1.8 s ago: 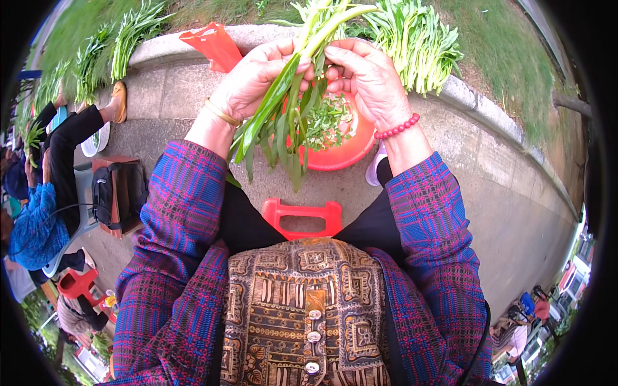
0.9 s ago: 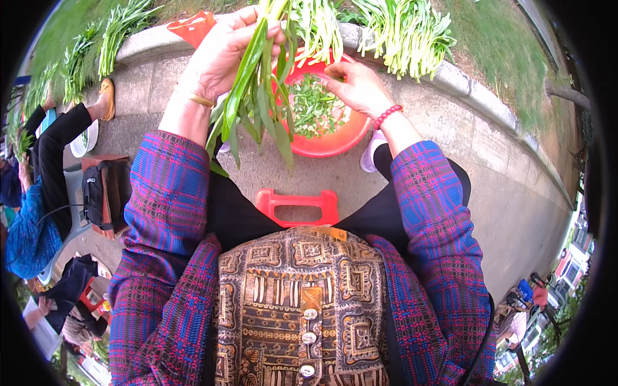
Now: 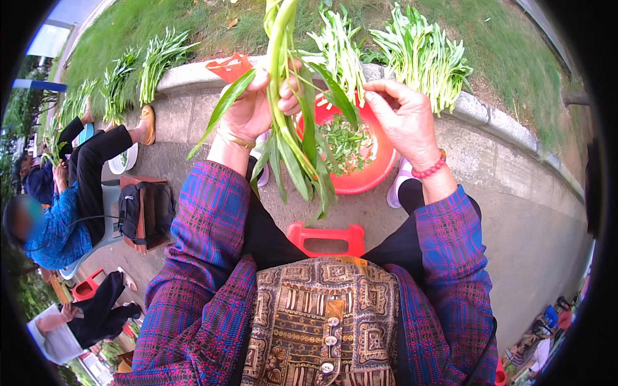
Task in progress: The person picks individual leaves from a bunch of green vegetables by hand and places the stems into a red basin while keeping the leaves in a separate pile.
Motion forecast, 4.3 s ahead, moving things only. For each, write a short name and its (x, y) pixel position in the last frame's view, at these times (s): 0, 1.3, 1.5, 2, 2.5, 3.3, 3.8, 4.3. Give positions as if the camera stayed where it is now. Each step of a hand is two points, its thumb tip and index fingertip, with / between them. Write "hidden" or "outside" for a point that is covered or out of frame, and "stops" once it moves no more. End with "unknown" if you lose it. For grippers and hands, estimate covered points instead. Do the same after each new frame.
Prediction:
bunch of leafy green stalks: (284, 101) (295, 100) (299, 105) (286, 99) (280, 99) (281, 97) (295, 103) (284, 99)
left hand: (261, 75)/(300, 63) (276, 80)/(313, 79) (289, 82)/(320, 81) (271, 74)/(305, 68) (262, 68)/(297, 66) (259, 63)/(298, 62) (282, 73)/(319, 76) (269, 69)/(303, 68)
right hand: (370, 94)/(366, 90) (347, 116)/(342, 115) (353, 113)/(348, 110) (353, 120)/(349, 126) (356, 117)/(347, 117) (364, 100)/(355, 99) (339, 122)/(330, 123) (368, 98)/(363, 100)

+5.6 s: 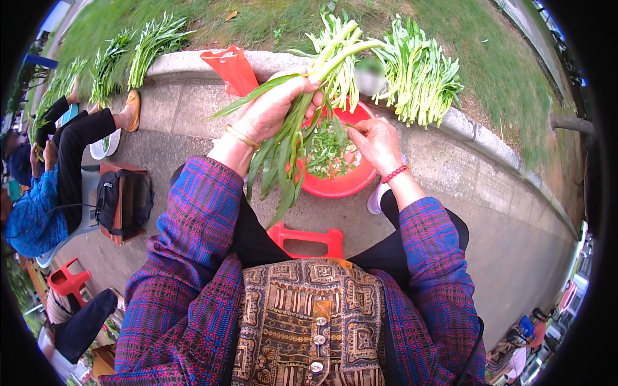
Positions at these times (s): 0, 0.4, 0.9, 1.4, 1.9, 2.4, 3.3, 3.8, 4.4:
bunch of leafy green stalks: (297, 111) (300, 111) (306, 116) (341, 104) (334, 108) (336, 112) (336, 121) (331, 102) (325, 97)
left hand: (317, 82)/(322, 90) (328, 94)/(327, 90) (340, 113)/(333, 93) (359, 99)/(362, 91) (319, 88)/(351, 94) (326, 90)/(350, 95) (344, 105)/(359, 105) (331, 82)/(347, 78) (344, 90)/(342, 81)
right hand: (351, 134)/(352, 129) (355, 125)/(359, 120) (349, 114)/(348, 101) (386, 99)/(378, 94) (375, 116)/(366, 113) (361, 120)/(353, 125) (362, 121)/(355, 122) (360, 111)/(353, 116) (323, 134)/(332, 119)

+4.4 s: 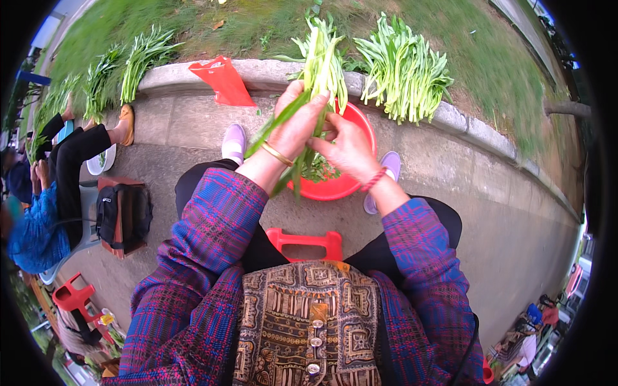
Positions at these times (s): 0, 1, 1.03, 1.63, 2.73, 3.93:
bunch of leafy green stalks: (309, 101) (355, 120) (355, 121) (369, 119) (364, 125) (367, 128)
left hand: (327, 93)/(325, 84) (342, 143)/(352, 111) (344, 143)/(354, 110) (344, 148)/(350, 128) (331, 109)/(331, 111) (338, 121)/(338, 119)
right hand: (310, 139)/(319, 123) (356, 127)/(340, 111) (355, 127)/(341, 111) (369, 108)/(361, 98) (352, 101)/(350, 97) (346, 112)/(344, 109)

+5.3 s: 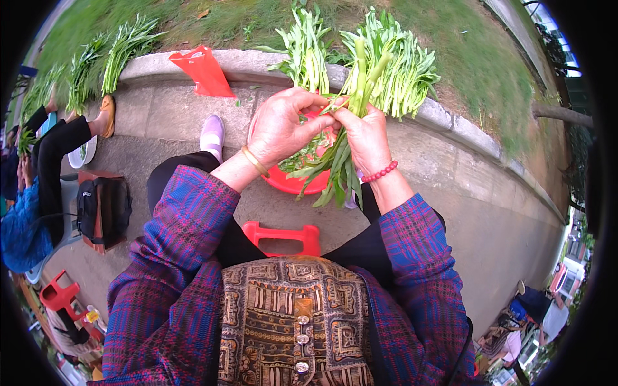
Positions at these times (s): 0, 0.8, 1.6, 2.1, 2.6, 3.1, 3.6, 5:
bunch of leafy green stalks: (351, 125) (343, 127) (361, 127) (357, 130) (362, 126) (384, 120) (386, 118) (423, 36)
left hand: (323, 117)/(323, 103) (315, 108)/(317, 104) (286, 99)/(287, 94) (307, 104)/(307, 100) (313, 118)/(314, 119) (295, 122)/(309, 106) (295, 107)/(295, 113) (304, 162)/(305, 146)
right hand: (335, 105)/(334, 103) (343, 93)/(337, 90) (367, 94)/(356, 90) (355, 128)/(339, 112) (355, 98)/(347, 92) (391, 87)/(381, 83) (397, 86)/(390, 84) (424, 40)/(423, 37)

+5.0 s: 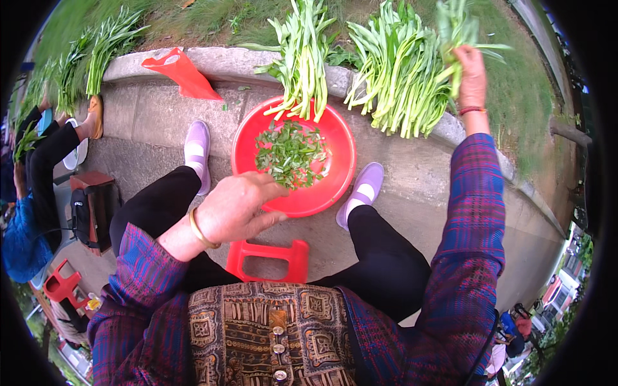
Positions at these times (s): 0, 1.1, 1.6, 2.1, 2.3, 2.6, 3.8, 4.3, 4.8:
bunch of leafy green stalks: hidden hidden hidden (346, 37) (340, 53) (322, 66) (375, 19) (394, 44) (264, 238)
left hand: (281, 217)/(285, 194) (279, 250)/(272, 239) (261, 259)/(265, 235) (257, 259)/(263, 235) (256, 259)/(263, 235) (257, 260)/(258, 237) (266, 248)/(262, 227) (253, 188)/(251, 167) (283, 255)/(306, 222)
right hand: (459, 53)/(458, 48) (334, 108)/(334, 104) (314, 98)/(340, 85) (356, 68)/(354, 70) (344, 89)/(342, 92) (321, 98)/(317, 100) (368, 58)/(373, 63) (390, 98)/(395, 96) (336, 222)/(341, 209)

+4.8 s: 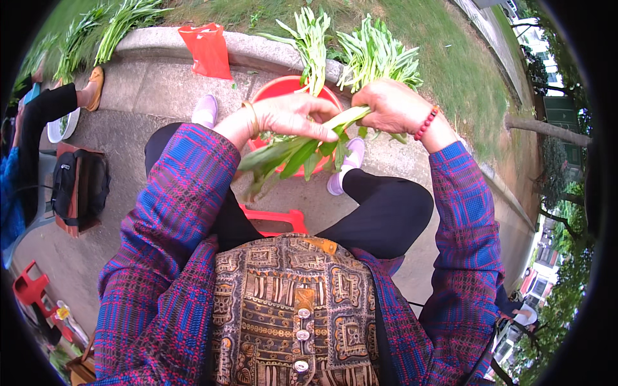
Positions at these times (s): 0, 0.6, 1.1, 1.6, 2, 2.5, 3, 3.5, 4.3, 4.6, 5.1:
bunch of leafy green stalks: (309, 140) (302, 110) (318, 96) (316, 93) (316, 87) (307, 89) (320, 98) (318, 99) (310, 92) (307, 84) (315, 92)
left hand: (334, 138)/(342, 123) (325, 102)/(321, 91) (330, 80)/(336, 78) (332, 88)/(332, 80) (326, 71)/(328, 68) (304, 57)/(318, 61) (326, 72)/(338, 82) (330, 80)/(337, 91) (321, 71)/(331, 78) (314, 59)/(329, 69) (319, 74)/(331, 82)
right hand: (365, 117)/(366, 111) (328, 86)/(329, 85) (369, 67)/(363, 65) (358, 65)/(353, 64) (359, 66)/(350, 60) (365, 68)/(358, 66) (379, 71)/(370, 65) (358, 73)/(352, 66) (379, 61)/(371, 61) (374, 72)/(366, 73) (365, 64)/(356, 64)

